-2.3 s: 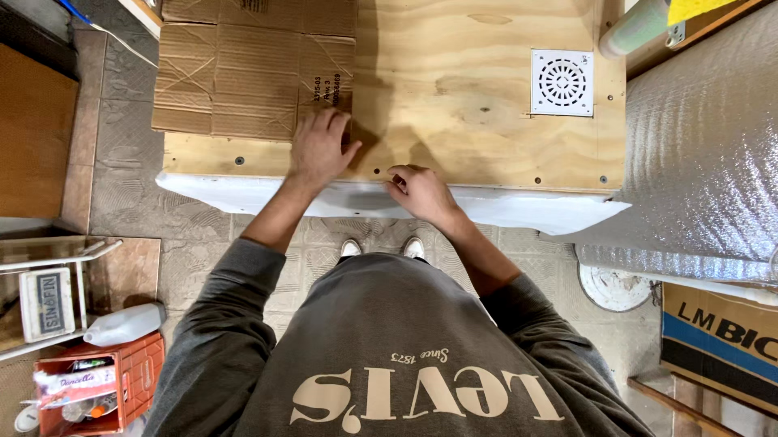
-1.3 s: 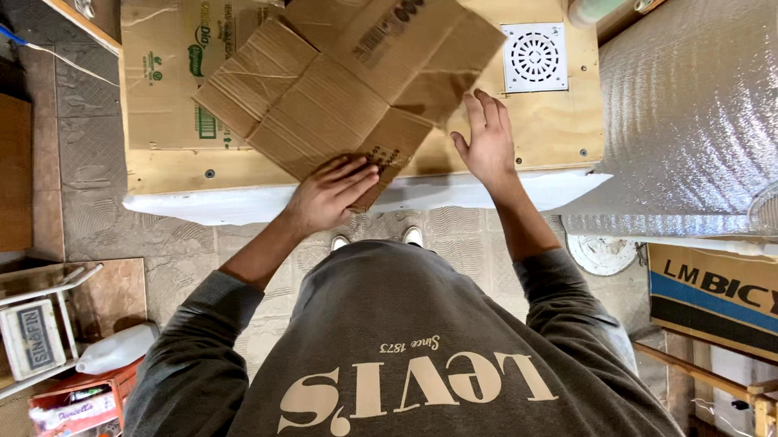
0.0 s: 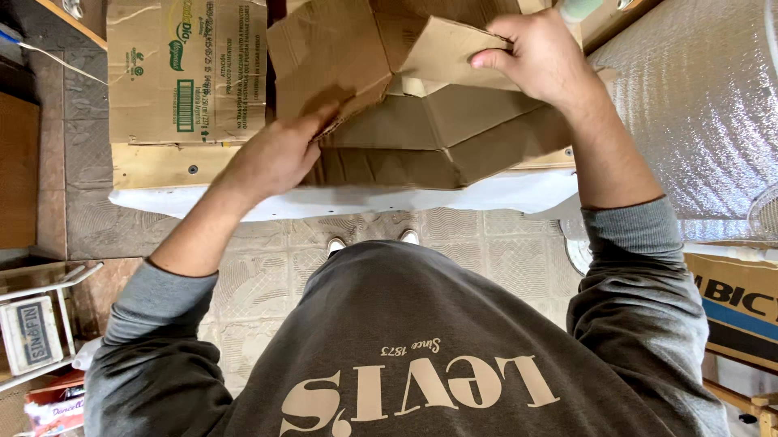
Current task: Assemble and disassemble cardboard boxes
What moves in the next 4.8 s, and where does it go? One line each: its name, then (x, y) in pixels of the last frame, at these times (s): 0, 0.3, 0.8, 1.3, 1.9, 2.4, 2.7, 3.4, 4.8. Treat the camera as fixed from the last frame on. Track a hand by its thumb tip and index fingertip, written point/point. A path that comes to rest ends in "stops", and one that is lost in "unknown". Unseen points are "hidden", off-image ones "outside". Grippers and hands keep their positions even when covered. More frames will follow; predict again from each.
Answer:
brown cardboard box with black print: (407, 97) (404, 93) (406, 79) (400, 95) (410, 125) (410, 123) (412, 114) (416, 120) (419, 162)
left hand: (322, 143)/(325, 100) (305, 122)/(308, 112) (254, 76)/(258, 43) (245, 102)/(240, 67) (272, 120)/(264, 89) (268, 128)/(259, 99) (262, 140)/(250, 102) (358, 196)/(349, 146) (526, 153)/(530, 157)
right hand: (469, 62)/(508, 52) (552, 58)/(549, 44) outside (549, 21)/(557, 8) (487, 119)/(491, 45) (492, 124)/(488, 72) (503, 46)/(510, 82) (509, 22)/(505, 43) (417, 218)/(436, 140)

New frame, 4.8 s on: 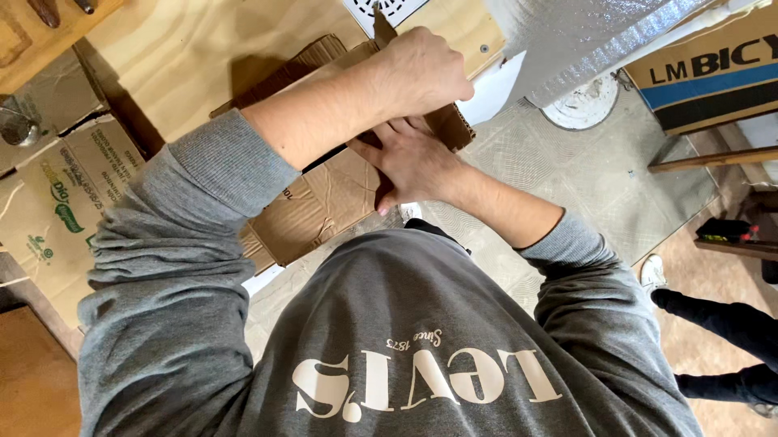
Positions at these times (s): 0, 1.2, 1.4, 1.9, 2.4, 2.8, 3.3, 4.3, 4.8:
brown cardboard box with black print: (346, 170) (317, 146) (313, 145) (321, 144) (326, 132) (290, 153) (305, 143) (288, 150) (297, 144)
left hand: (435, 96)/(442, 96) (335, 137)/(342, 106) (337, 169)/(324, 125) (263, 196)/(228, 180) (230, 276)/(226, 225) (252, 235)/(196, 203) (250, 207)/(193, 189) (271, 254)/(237, 230) (233, 249)/(253, 240)
right hand: (380, 218)/(348, 138) (371, 197)/(353, 129) (347, 183)/(330, 111) (372, 90)/(386, 37) (483, 54)/(430, 41) (379, 118)/(371, 55) (359, 119)/(366, 40) (362, 50)/(363, 23) (353, 20)/(373, 5)

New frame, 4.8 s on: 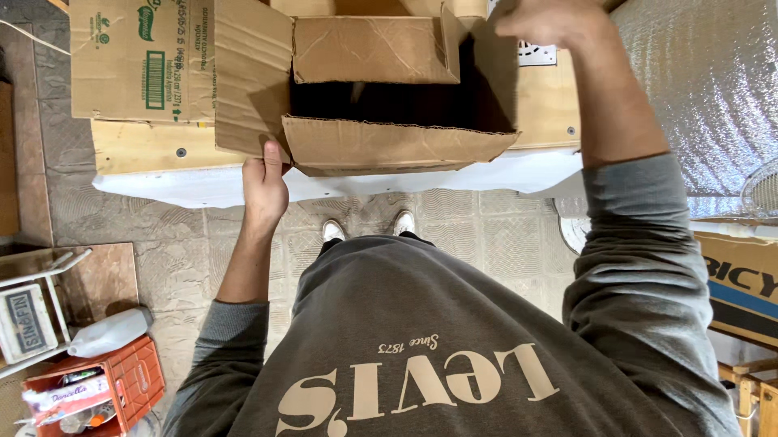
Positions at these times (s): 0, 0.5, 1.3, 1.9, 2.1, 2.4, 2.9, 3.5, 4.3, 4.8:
brown cardboard box with black print: (387, 95) (388, 87) (389, 78) (395, 76) (396, 79) (403, 94) (420, 101) (404, 112) (408, 104) (410, 108)
left hand: (271, 144)/(289, 149) (272, 143)/(278, 174) (281, 145)/(289, 166) (331, 168)/(325, 128) (333, 168)/(326, 130) (335, 180)/(329, 137) (521, 66)/(539, 37) (509, 81)/(506, 83) (423, 103)/(446, 58) (322, 108)/(292, 91)
right hand: (500, 30)/(524, 29) (505, 45)/(450, 13) outside/(505, 7) outside (483, 2)/outside (438, 91)/(454, 56) (418, 116)/(445, 69) (427, 119)/(464, 111) (437, 107)/(468, 65) (488, 81)/(495, 58)

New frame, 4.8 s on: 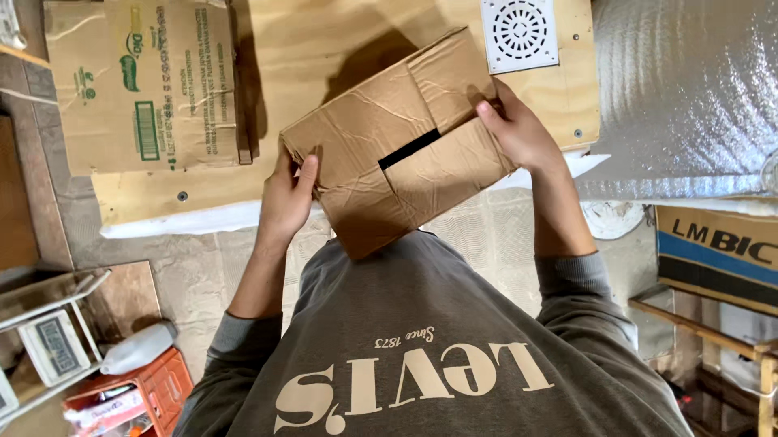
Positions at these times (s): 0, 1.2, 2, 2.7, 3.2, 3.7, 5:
brown cardboard box with black print: (399, 141) (542, 100) (582, 72) (671, 88) (686, 5) outside hidden
green-printed Cada Día cardboard box: (143, 85) (143, 85) (143, 85) (143, 85) (143, 85) (143, 85) (198, 66)
left hand: (308, 154)/(277, 133) (431, 85)/(422, 41) (540, 66)/(499, 12) (528, 226)/(552, 187) unknown
right hand: (478, 107)/(486, 76) (590, 176)/(607, 155) (656, 147)/(674, 135) (628, 216)/(684, 194) unknown

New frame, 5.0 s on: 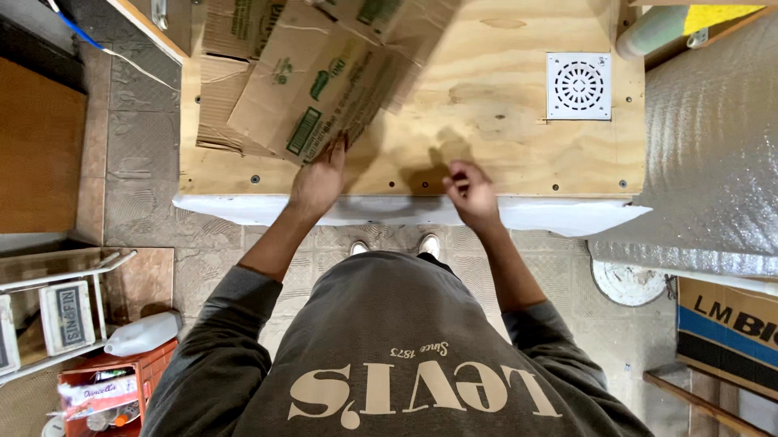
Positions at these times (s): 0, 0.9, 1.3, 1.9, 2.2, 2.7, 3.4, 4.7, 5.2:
green-printed Cada Día cardboard box: (340, 67) (440, 130) (477, 149) (515, 186) (492, 162) (494, 152) (482, 146) (475, 130) (506, 137)
left hand: (335, 160)/(337, 135) (391, 200)/(390, 163) (380, 161)/(379, 152) (387, 112)/(381, 72) (362, 74)/(374, 54) (389, 80)/(393, 53) (409, 191)/(395, 163) (371, 177)/(366, 164) (388, 191)/(381, 155)
right hand: (445, 181)/(454, 166) (522, 159)/(532, 142) (558, 152)/(572, 143) (579, 140)/(579, 122) (570, 145)/(624, 75) (537, 82)/(554, 48) (528, 65)/(559, 65) unknown

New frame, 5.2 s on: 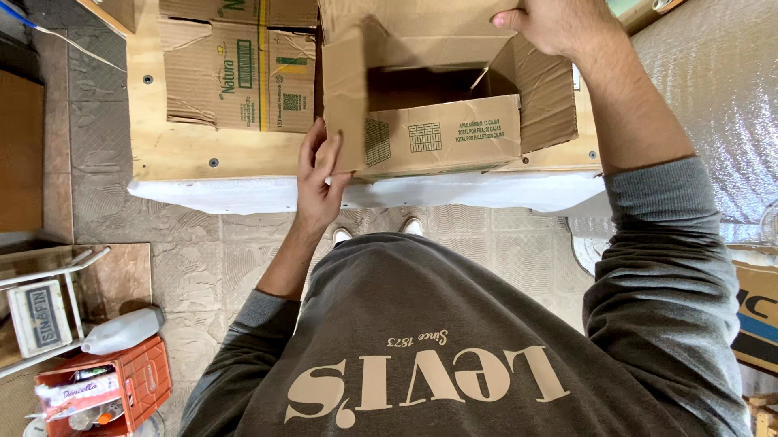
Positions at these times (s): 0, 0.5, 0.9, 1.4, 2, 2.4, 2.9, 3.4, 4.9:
green-printed Cada Día cardboard box: (432, 91) (429, 94) (429, 105) (434, 131) (433, 131) (435, 125) (417, 125) (414, 138) (436, 94)
left hand: (346, 169)/(335, 131) (359, 171)/(353, 146) (367, 178)/(358, 143) (530, 117)/(573, 93) (517, 98)/(523, 117) (498, 120)/(504, 118) (433, 136)/(452, 105) (351, 116)/(308, 86) (356, 160)/(322, 93)

